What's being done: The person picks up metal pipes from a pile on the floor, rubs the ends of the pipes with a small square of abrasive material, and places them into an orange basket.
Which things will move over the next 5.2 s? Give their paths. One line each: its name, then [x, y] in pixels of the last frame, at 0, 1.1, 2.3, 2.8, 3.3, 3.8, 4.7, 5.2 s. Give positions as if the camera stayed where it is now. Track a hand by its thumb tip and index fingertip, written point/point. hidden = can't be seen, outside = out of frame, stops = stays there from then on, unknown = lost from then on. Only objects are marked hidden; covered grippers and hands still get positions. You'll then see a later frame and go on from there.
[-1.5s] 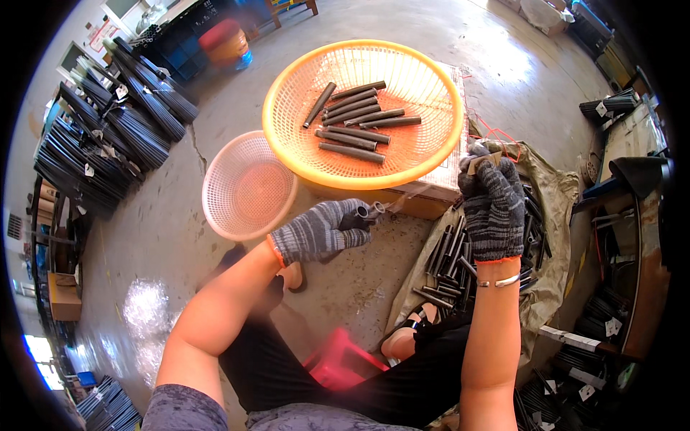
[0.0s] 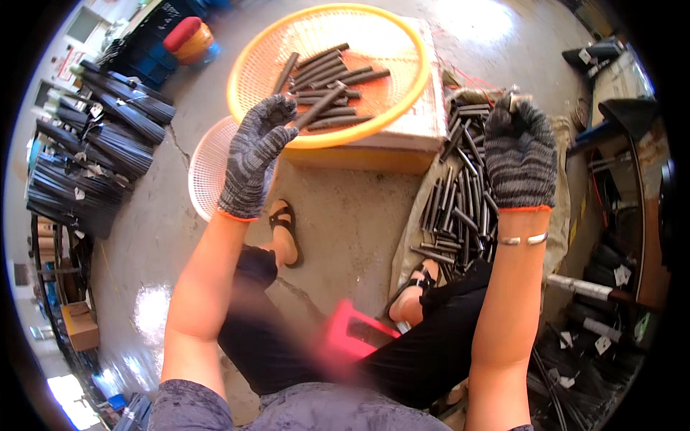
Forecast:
small tan abrasive square: [519, 100] [558, 149] [434, 119] [379, 122] [345, 115] [356, 142] [357, 146] [388, 111]
pair of dark metal pipes: hidden hidden [395, 191] [312, 144] [280, 134] [328, 142] [334, 186] [333, 165]
left hand: [283, 129]/[283, 100] [421, 251]/[420, 250] [362, 178]/[369, 163] [282, 115]/[285, 99] [298, 131]/[298, 109] [341, 162]/[336, 133] [348, 201]/[359, 182] [340, 192]/[348, 156]
right hand: [524, 106]/[524, 104] [576, 159]/[572, 150] [439, 115]/[433, 112] [383, 120]/[380, 117] [349, 116]/[350, 112] [361, 155]/[370, 143] [368, 137]/[370, 129] [390, 135]/[395, 127]

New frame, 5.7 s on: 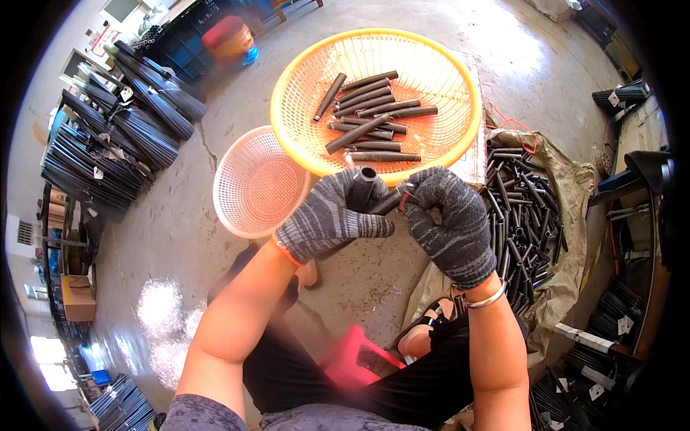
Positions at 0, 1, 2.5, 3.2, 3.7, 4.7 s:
small tan abrasive square: [406, 200] [405, 208] [506, 149] [514, 154] [573, 176] [600, 221]
pair of dark metal pipes: [369, 201] [384, 211] [363, 202] [412, 109] [419, 98] [419, 98]
left hand: [389, 230]/[386, 198] [383, 218]/[390, 193] [378, 222]/[385, 210] [381, 126]/[380, 114] [423, 220]/[430, 190] [476, 266]/[481, 259]
right hand: [410, 205]/[418, 201] [411, 199]/[410, 192] [507, 154]/[513, 146] [519, 158]/[518, 151] [576, 183]/[572, 176] [602, 237]/[600, 229]

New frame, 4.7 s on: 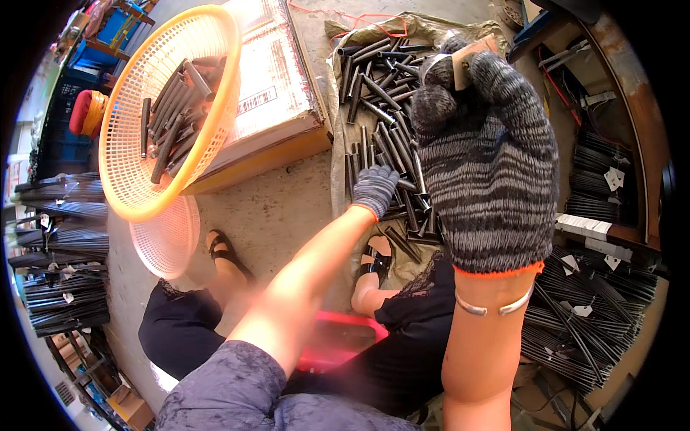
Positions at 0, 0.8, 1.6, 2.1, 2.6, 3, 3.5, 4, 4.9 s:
small tan abrasive square: [471, 59] [410, 51] [198, 122] [118, 184] [149, 209] [152, 221] [154, 220] [155, 219] [208, 117]
pair of dark metal pipes: hidden [367, 178] [302, 194] [168, 239] [163, 244] [171, 237] [174, 236] [167, 239] [189, 243]
left hand: [382, 186]/[385, 175] [382, 209]/[381, 193] [319, 242]/[313, 201] [184, 253]/[179, 221] [173, 262]/[176, 240] [190, 258]/[178, 229] [179, 244]/[161, 220] [179, 255]/[169, 233] [206, 279]/[208, 232]
right hand: [493, 85]/[480, 74] [436, 76]/[419, 66] [197, 126]/[205, 129] [119, 185]/[120, 181] [158, 222]/[147, 211] [164, 232]/[147, 220] [175, 222]/[160, 209] [169, 228]/[158, 221] [214, 140]/[213, 132]

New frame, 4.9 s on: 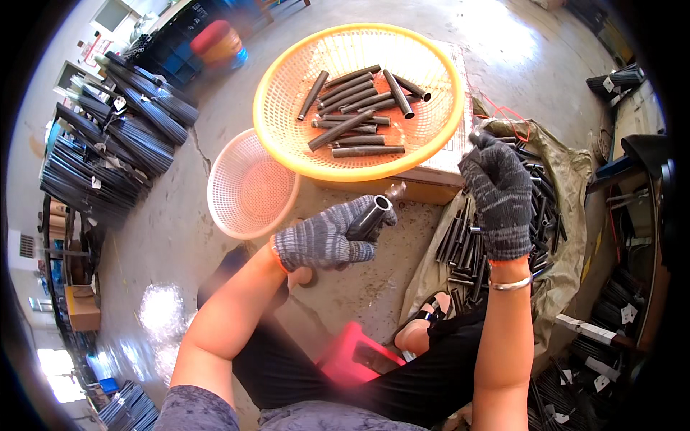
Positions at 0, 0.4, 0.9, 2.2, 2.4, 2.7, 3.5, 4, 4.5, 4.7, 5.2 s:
small tan abrasive square: [472, 151] [396, 194] hidden [451, 171] [463, 165] [497, 148] [512, 153] [585, 187] [591, 197] [586, 205] [563, 192]
pair of dark metal pipes: [368, 220] [355, 213] [367, 210] [371, 231] [366, 229] [360, 233] [367, 131] stops
left hand: [372, 257]/[391, 222] [383, 238]/[383, 195] [380, 231]/[378, 197] [372, 251]/[389, 229] [373, 248]/[391, 224] [365, 248]/[379, 232] [360, 180]/[367, 164] [335, 204]/[343, 200] [418, 268]/[422, 262] [450, 267]/[455, 261] [441, 261]/[443, 255]
right hand: [465, 167]/[471, 163] [401, 212]/[406, 202] [405, 209]/[401, 193] [442, 181]/[448, 175] [463, 170]/[468, 162] [498, 151]/[504, 145] [516, 155]/[517, 149] [587, 194]/[584, 187] [599, 205]/[597, 197] [593, 214]/[591, 205] [570, 214]/[566, 204]

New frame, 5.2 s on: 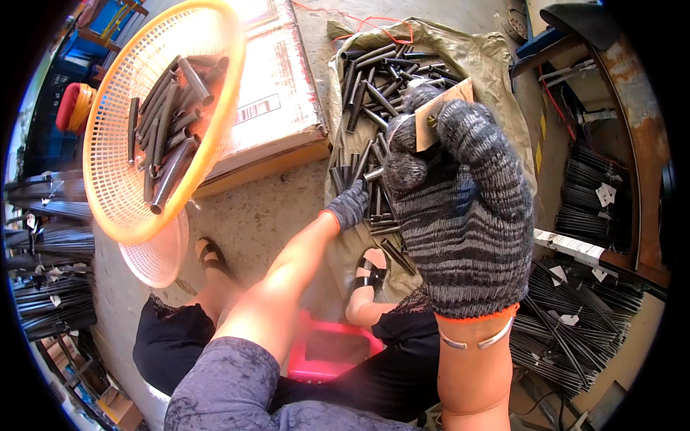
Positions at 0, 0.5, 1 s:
small tan abrasive square: [440, 112] [362, 102] [335, 72]
pair of dark metal pipes: [357, 172] [345, 172] [343, 211]
right hand: [470, 152]/[456, 132] [415, 141]/[397, 119] [355, 84]/[338, 67]

